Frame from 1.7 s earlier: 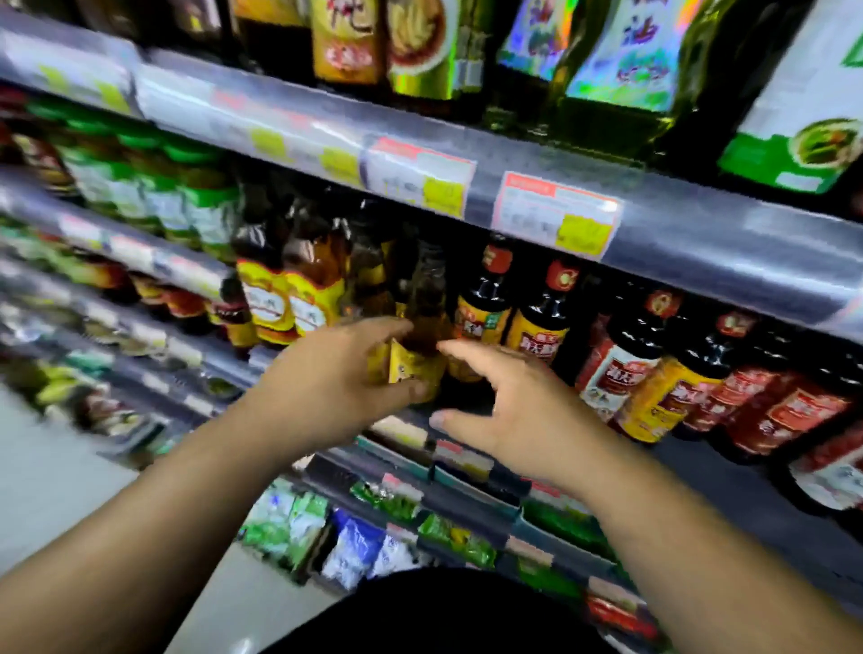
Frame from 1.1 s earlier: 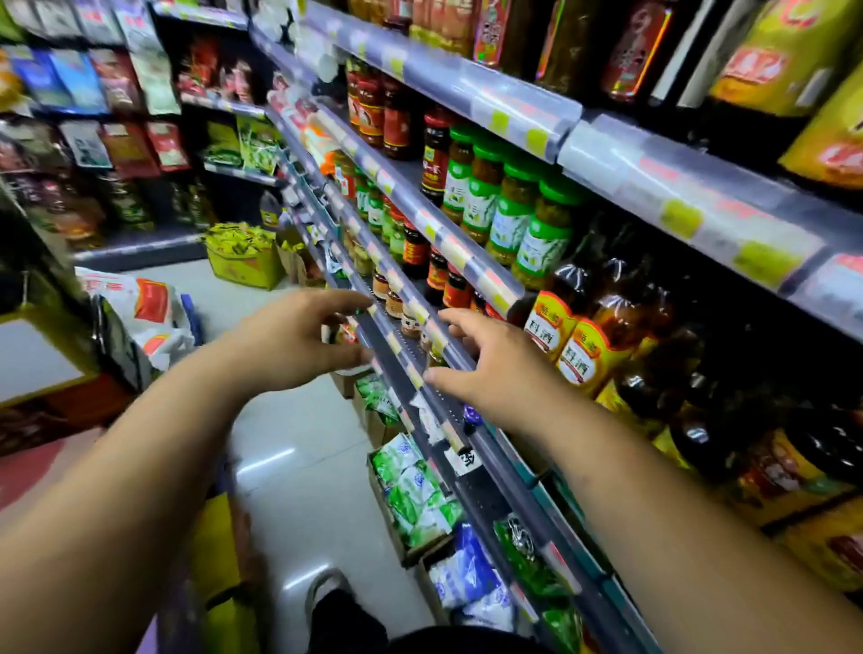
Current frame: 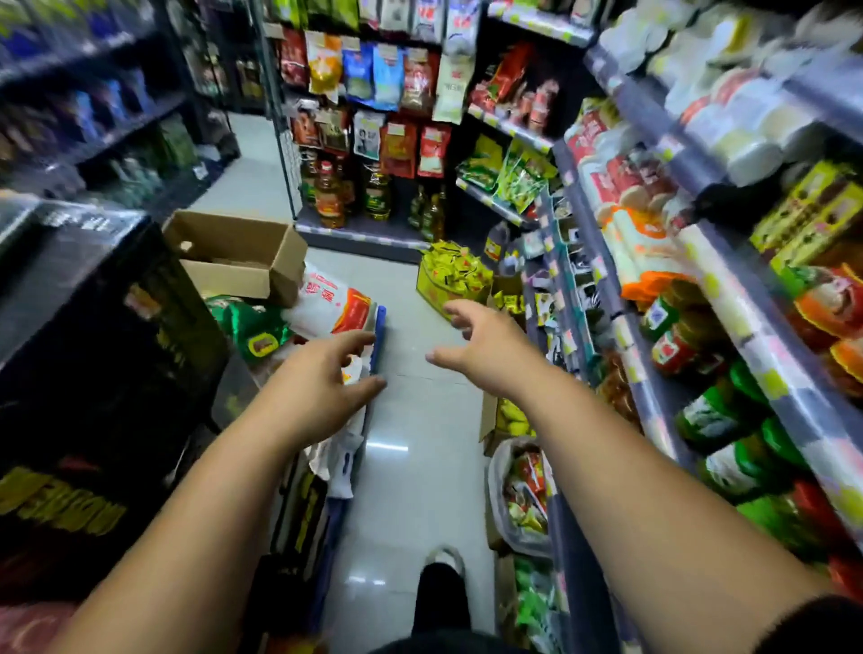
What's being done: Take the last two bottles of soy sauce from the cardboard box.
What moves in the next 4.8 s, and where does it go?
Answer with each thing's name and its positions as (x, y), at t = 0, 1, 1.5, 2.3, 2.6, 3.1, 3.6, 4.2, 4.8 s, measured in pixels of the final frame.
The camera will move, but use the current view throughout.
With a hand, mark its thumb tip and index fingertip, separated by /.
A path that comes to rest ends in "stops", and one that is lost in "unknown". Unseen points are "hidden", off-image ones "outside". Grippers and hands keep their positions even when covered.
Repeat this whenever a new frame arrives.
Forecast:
dark sauce bottle with gold cap and orange label: hidden (200, 256) (200, 256) (200, 256) (200, 256) (200, 256) (201, 250) (199, 135) (344, 47)
soy sauce bottle with dark cap and red-white label: hidden (175, 253) (175, 253) (175, 253) (175, 253) (175, 253) (182, 252) (180, 118) (303, 42)
left hand: (385, 379)/(378, 333) (342, 137)/(330, 125) (310, 130)/(291, 124) (240, 174)/(215, 180) (211, 187)/(193, 208) (195, 237)/(172, 251) (195, 246)/(179, 249) (191, 127)/(170, 120) (329, 25)/outside
right hand: (423, 355)/(441, 303) (403, 127)/(399, 107) (354, 102)/(334, 89) (243, 146)/(211, 144) (193, 169)/(166, 174) (180, 233)/(147, 238) (174, 244)/(157, 249) (170, 113)/(147, 86) (294, 28)/outside

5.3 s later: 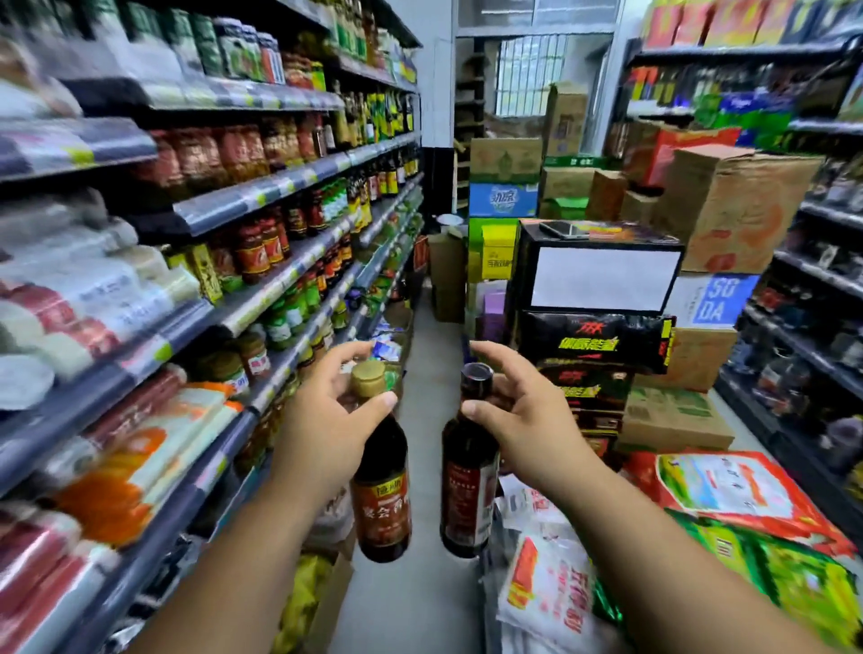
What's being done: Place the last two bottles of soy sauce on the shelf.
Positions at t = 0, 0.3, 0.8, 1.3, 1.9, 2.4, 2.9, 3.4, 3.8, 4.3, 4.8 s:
dark sauce bottle with gold cap and orange label: (379, 469) (322, 377) (319, 324) (380, 246) (400, 202) (415, 186) (404, 175) (399, 169) (392, 174) (386, 177) (378, 180)
soy sauce bottle with dark cap and red-white label: (469, 468) (387, 381) (382, 319) (417, 241) (426, 203) (437, 184) (422, 175) (408, 172) (397, 171) (391, 171) (384, 179)
left hand: (393, 396)/(379, 349) (338, 332)/(330, 290) (336, 283)/(328, 248) (385, 224)/(381, 205) (405, 186)/(402, 171) (417, 173)/(415, 158) (406, 162)/(402, 152) (400, 162)/(395, 150) (392, 167)/(387, 155) (385, 168)/(379, 157) (383, 179)/(371, 162)
right hand: (465, 408)/(463, 347) (391, 337)/(392, 284) (381, 282)/(383, 239) (412, 220)/(413, 191) (426, 189)/(426, 168) (433, 173)/(435, 155) (419, 164)/(419, 149) (405, 164)/(403, 150) (396, 165)/(395, 153) (389, 163)/(388, 152) (385, 180)/(381, 163)

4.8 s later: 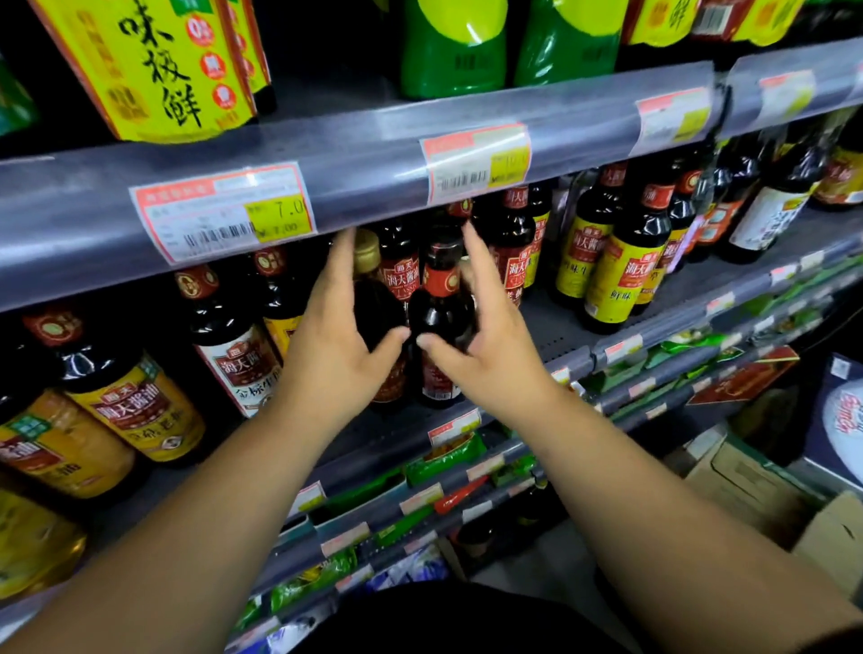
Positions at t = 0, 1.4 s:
soy sauce bottle with dark cap and red-white label: (440, 324) (440, 299)
left hand: (409, 329)/(348, 226) (406, 370)/(348, 303)
right hand: (424, 335)/(460, 233) (426, 368)/(468, 289)

